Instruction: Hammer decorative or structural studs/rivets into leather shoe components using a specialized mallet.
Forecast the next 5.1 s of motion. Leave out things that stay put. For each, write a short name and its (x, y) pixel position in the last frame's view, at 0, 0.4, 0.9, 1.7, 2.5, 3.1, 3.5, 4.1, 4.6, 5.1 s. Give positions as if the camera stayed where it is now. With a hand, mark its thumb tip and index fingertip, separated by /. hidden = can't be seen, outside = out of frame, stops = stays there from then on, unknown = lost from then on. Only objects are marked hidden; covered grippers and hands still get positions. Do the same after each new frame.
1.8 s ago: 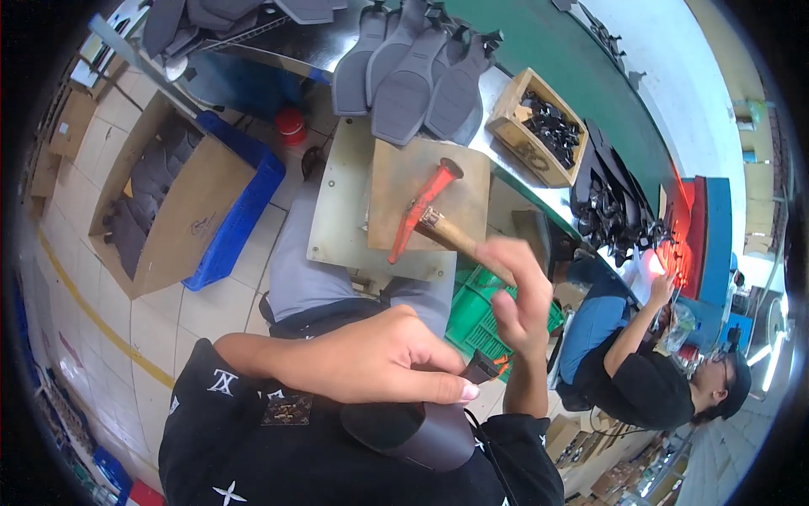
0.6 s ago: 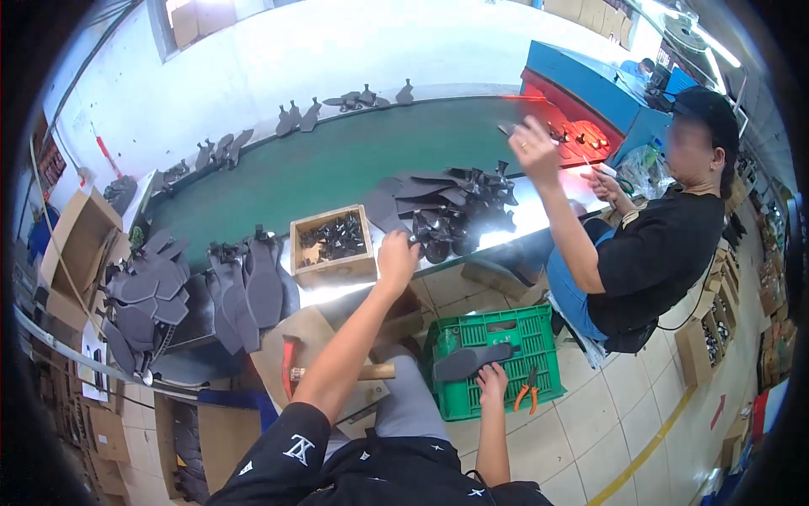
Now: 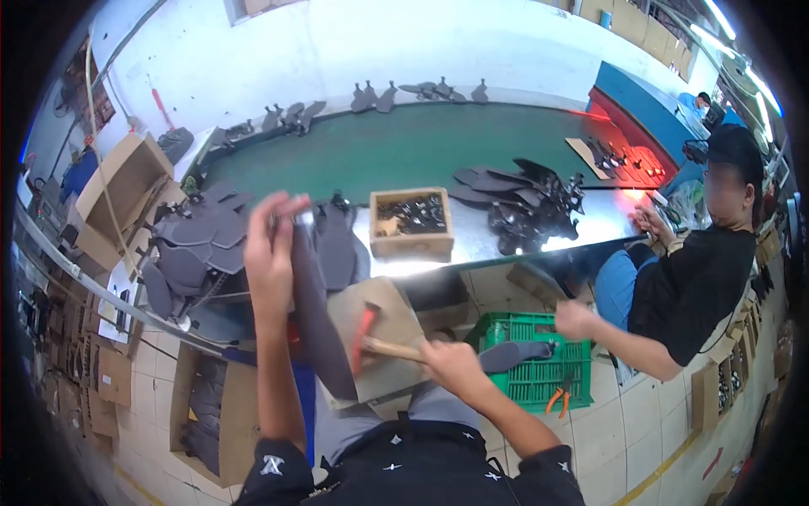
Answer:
red-headed hammer with wooden handle: (386, 347) (521, 392) (532, 361) (494, 298) (389, 263) (372, 287) (369, 288) (371, 289) (386, 304) (435, 307)
dark grey heeled shoe sole: (319, 310) (371, 355) (368, 356) (368, 356) (382, 355) (389, 367) (386, 368) (389, 367) stops
small black heel tip with pin: hidden hidden hidden (413, 339) (364, 294) (365, 304) (366, 304) stops
left hand: (296, 218)/(299, 199) (376, 269)/(363, 249) (406, 218)/(403, 218) (404, 361)/(406, 346) (366, 302)/(362, 289) (367, 314)/(363, 298) (367, 313)/(363, 300) (368, 313)/(363, 298) (371, 320)/(368, 306) (376, 326)/(366, 286)
right hand: (428, 366)/(434, 350) (497, 403)/(507, 410) (510, 373)/(508, 372) (421, 338)/(417, 327) (372, 298)/(372, 292) (377, 308)/(371, 296) (375, 306)/(370, 295) (376, 312)/(373, 303) (394, 337)/(393, 314) (411, 350)/(411, 312)

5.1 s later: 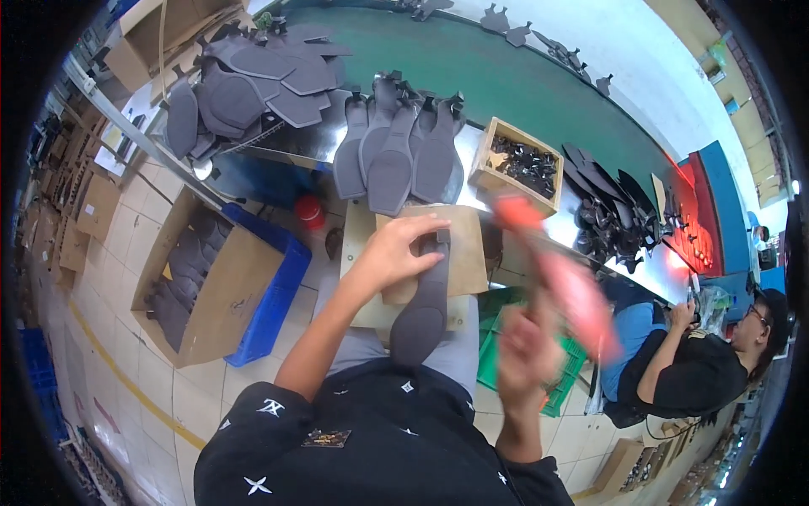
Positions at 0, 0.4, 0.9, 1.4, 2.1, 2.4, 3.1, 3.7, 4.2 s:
red-headed hammer with wooden handle: (550, 285) (488, 243) (436, 312) stops
dark grey heeled shoe sole: (423, 310) (419, 354) (370, 297) (295, 243) (389, 318) (400, 258) (391, 489) outside (408, 430)
small black heel tip with pin: (442, 237) (433, 287) hidden hidden hidden hidden (477, 440) (462, 488) (452, 354)
left hand: (439, 260)/(446, 212) (426, 309)/(432, 295) (309, 238)/(318, 247) (319, 241)/(335, 229) (373, 235)/(386, 248) (384, 207)/(394, 224) (470, 452)/(447, 472) (452, 498)/(424, 505) (451, 368)/(453, 389)
right hand: (510, 319)/(534, 281) (493, 278)/(508, 244) (484, 233)/(464, 244) (437, 285)/(443, 272) (470, 245)/(458, 230) (469, 241)/(470, 223) (476, 451)/(470, 425) (461, 491)/(463, 469) (554, 375)/(559, 387)

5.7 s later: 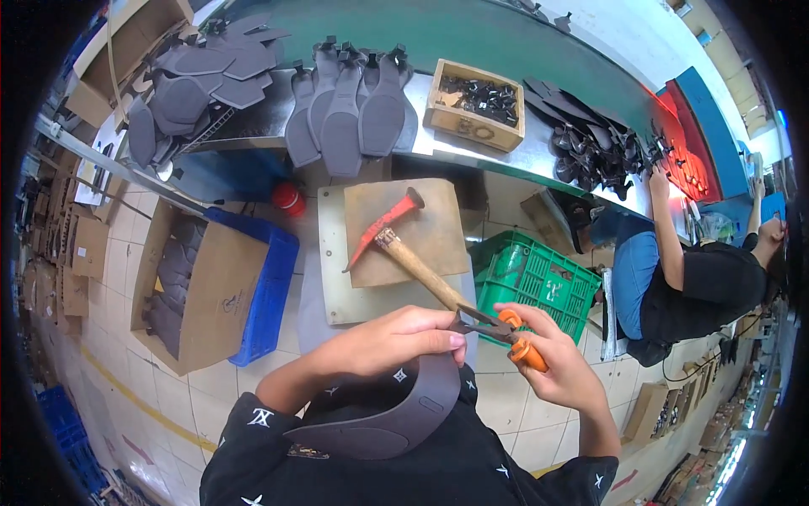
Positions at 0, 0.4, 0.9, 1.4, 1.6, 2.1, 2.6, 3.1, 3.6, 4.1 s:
orange-handled pliers: (499, 331) (497, 330) (496, 340) (488, 339) (479, 338) (547, 304) (532, 319) (537, 334) stops
dark grey heeled shoe sole: (398, 420) (395, 418) (397, 424) (411, 419) (410, 414) (391, 417) (433, 435) (465, 455) (475, 442) (470, 438)
small black heel tip with pin: (458, 321) (455, 320) (450, 326) (442, 320) (434, 318) (432, 325) (474, 344) (508, 375) (509, 365) (501, 358)
left hand: (461, 335)/(455, 358) (454, 335)/(450, 356) (451, 340)/(447, 363) (443, 340)/(437, 353) (436, 334)/(430, 347) (431, 343)/(437, 369) (474, 366)/(474, 389) (499, 396)/(496, 423) (502, 385)/(499, 413) (499, 376)/(503, 402)
right hand: (522, 367)/(508, 348) (519, 364)/(503, 346) (514, 371)/(493, 360) (512, 371)/(493, 359) (505, 375)/(492, 359) (534, 329)/(528, 323) (523, 315)/(531, 308) (547, 388)/(480, 369) (550, 361)/(481, 365) (536, 348)/(474, 362)

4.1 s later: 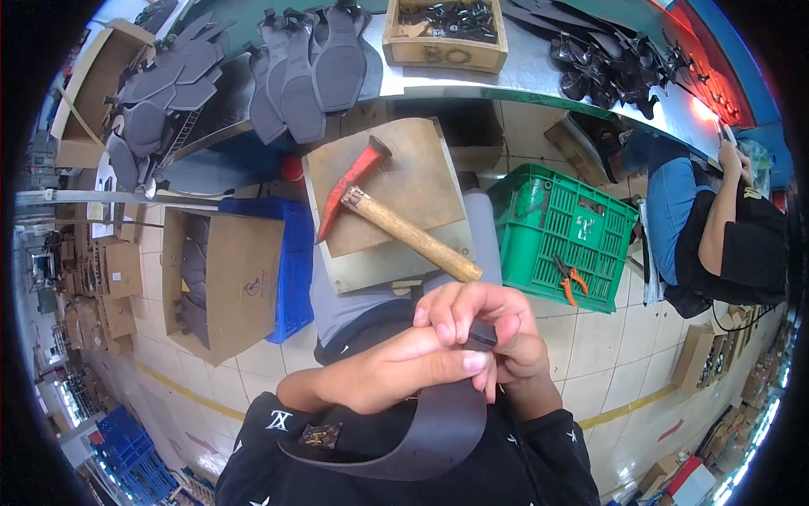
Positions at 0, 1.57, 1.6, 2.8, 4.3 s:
red-headed hammer with wooden handle: (383, 218) (383, 218) (383, 218) (381, 206) (561, 237)
dark grey heeled shoe sole: (436, 436) (270, 82) (273, 85) (303, 276) (303, 64)
left hand: (479, 358)/(492, 387) (264, 74)/(261, 58) (263, 66)/(258, 54) (321, 194)/(305, 152) (302, 55)/(280, 78)
right hand: (521, 325)/(448, 339) (560, 172)/(546, 164) (560, 166)/(547, 160) (408, 239)/(426, 166) (554, 248)/(560, 250)

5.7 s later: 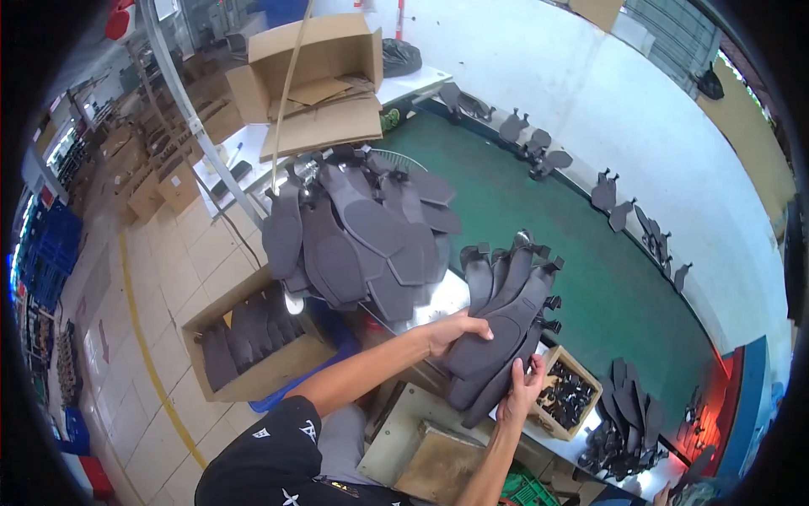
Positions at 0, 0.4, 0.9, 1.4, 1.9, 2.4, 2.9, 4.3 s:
stack of grey heeled shoe soles: (498, 329) (499, 316) (497, 250) (352, 213) (386, 233) (410, 238) (376, 252) (376, 252)
dark grey heeled shoe sole: hidden hidden hidden hidden hidden (656, 427) (552, 503) (473, 326)
left hand: (488, 335)/(508, 318) (490, 311)/(503, 314) (438, 277)/(455, 231) (324, 196)/(311, 190) (343, 214)/(311, 199) (383, 270)/(369, 240) (519, 486)/(554, 475) (465, 344)/(487, 349)
right hand: (517, 361)/(533, 352) (528, 342)/(528, 335) (521, 289)/(541, 253) (377, 226)/(408, 208) (429, 248)/(451, 231) (656, 436)/(663, 444) (556, 505)/(565, 489) (666, 419)/(666, 427)

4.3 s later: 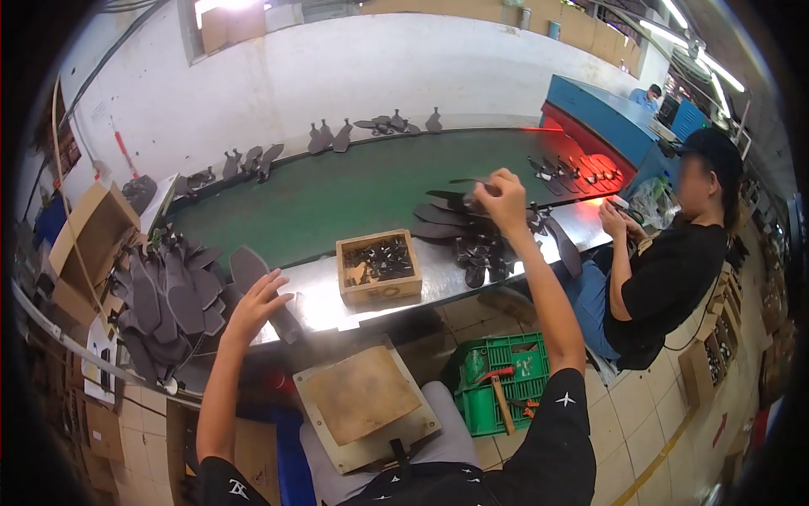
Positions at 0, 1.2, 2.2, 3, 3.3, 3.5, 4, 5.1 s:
dark grey heeled shoe sole: (475, 192) (285, 283) hidden hidden hidden hidden hidden hidden
dark grey heeled shoe sole: hidden (444, 213) (270, 310) stops
dark grey heeled shoe sole: hidden hidden hidden hidden hidden hidden (449, 220) (392, 406)
pile of soles with glossy black heels: (478, 234) (478, 234) (478, 234) (480, 237) (509, 243) (459, 244) (476, 245) (478, 248)
left hand: (274, 308)/(288, 296) (291, 288)/(283, 268) (286, 326)/(277, 293) (460, 236)/(450, 247) (462, 259)/(461, 264) (433, 263)/(428, 268) (458, 241)/(461, 221) (364, 336)/(354, 322)
right hand: (479, 186)/(491, 190) (465, 195)/(470, 180) (499, 228)/(509, 232) (522, 217)/(528, 213) (524, 229)/(524, 217) (499, 241)/(493, 226) (519, 226)/(521, 231) (506, 405)/(525, 392)

